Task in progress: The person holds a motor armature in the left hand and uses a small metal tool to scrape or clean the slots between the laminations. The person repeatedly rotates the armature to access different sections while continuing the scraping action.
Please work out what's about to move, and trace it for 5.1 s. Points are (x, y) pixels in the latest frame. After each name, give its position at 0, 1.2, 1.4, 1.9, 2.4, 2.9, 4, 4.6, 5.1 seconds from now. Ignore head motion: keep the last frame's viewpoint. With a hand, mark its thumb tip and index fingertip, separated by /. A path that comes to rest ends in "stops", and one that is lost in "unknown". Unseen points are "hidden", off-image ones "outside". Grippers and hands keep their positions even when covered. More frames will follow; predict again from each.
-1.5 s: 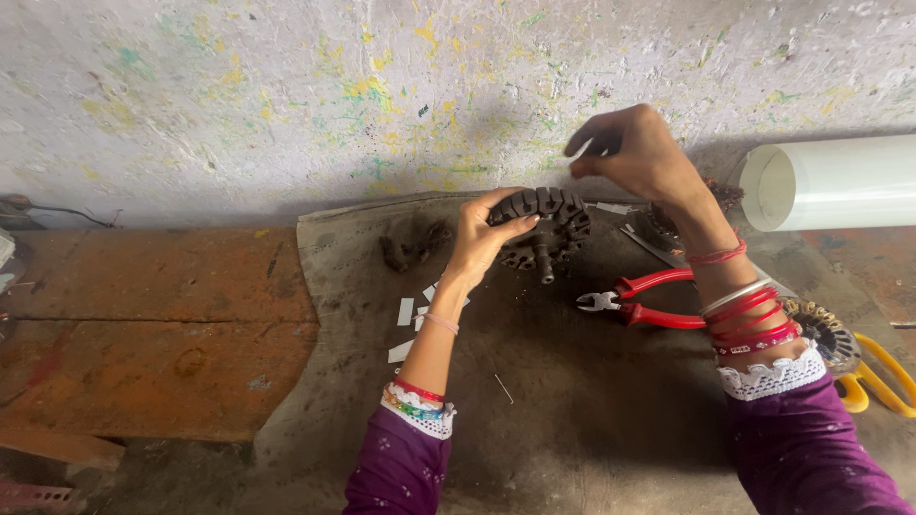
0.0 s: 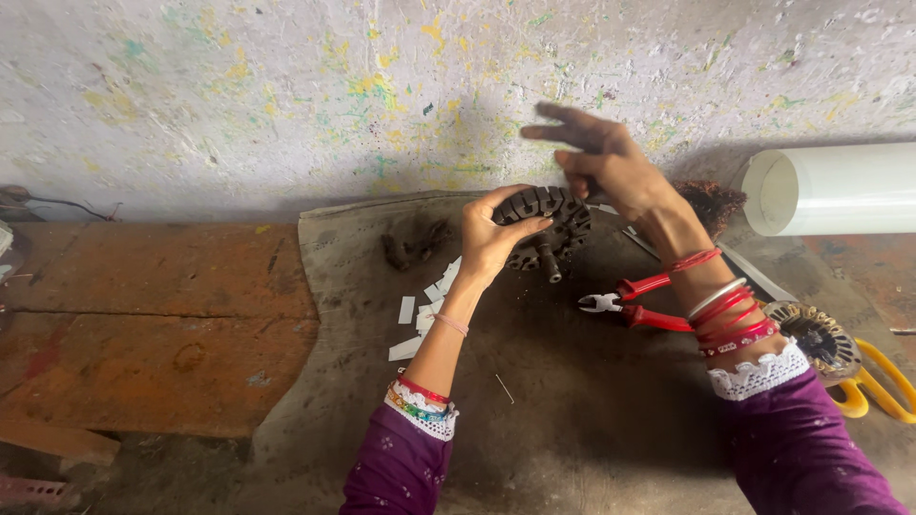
right hand: (559, 159)/(545, 109) (571, 170)/(572, 173) (564, 160)/(565, 171) (551, 185)/(554, 198) (567, 171)/(567, 182) (560, 207)/(559, 215) (568, 210)/(564, 199) (593, 125)/(587, 133) (581, 217)/(588, 204)

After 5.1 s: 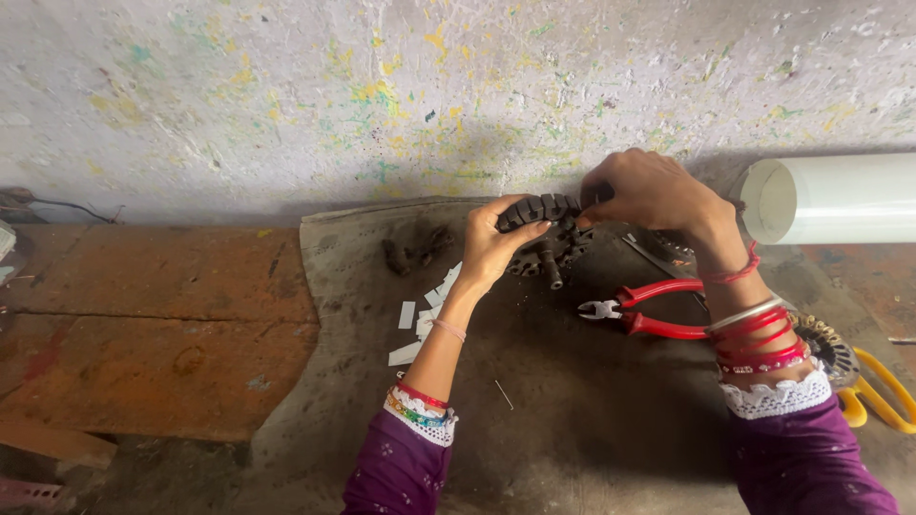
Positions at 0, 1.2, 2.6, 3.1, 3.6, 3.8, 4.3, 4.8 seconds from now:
right hand: (585, 222)/(592, 209) (553, 177)/(557, 167) (579, 216)/(583, 204) (552, 198)/(547, 189) (596, 142)/(601, 136) (595, 138)/(581, 149) (565, 183)/(570, 183) (587, 231)/(581, 221)

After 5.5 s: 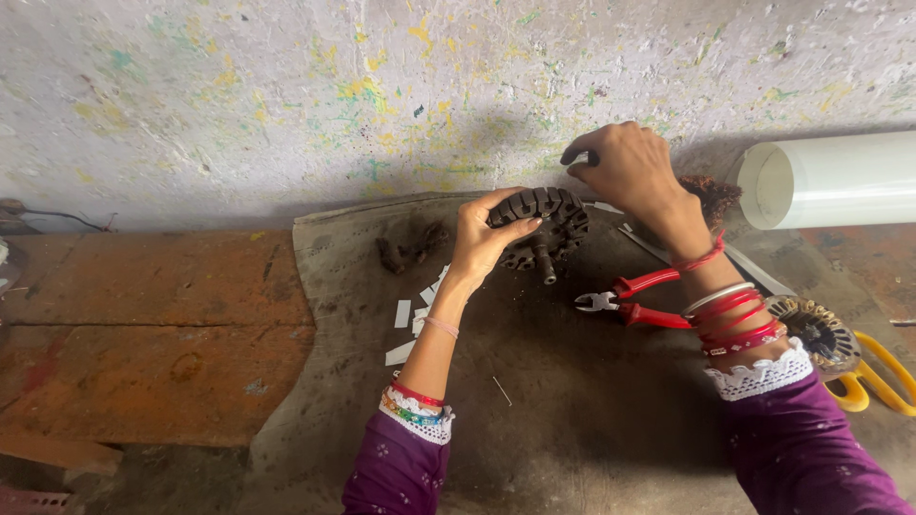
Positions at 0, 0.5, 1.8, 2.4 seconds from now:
right hand: (573, 169)/(570, 158) (567, 134)/(554, 157) (582, 175)/(574, 172) (581, 214)/(583, 204)

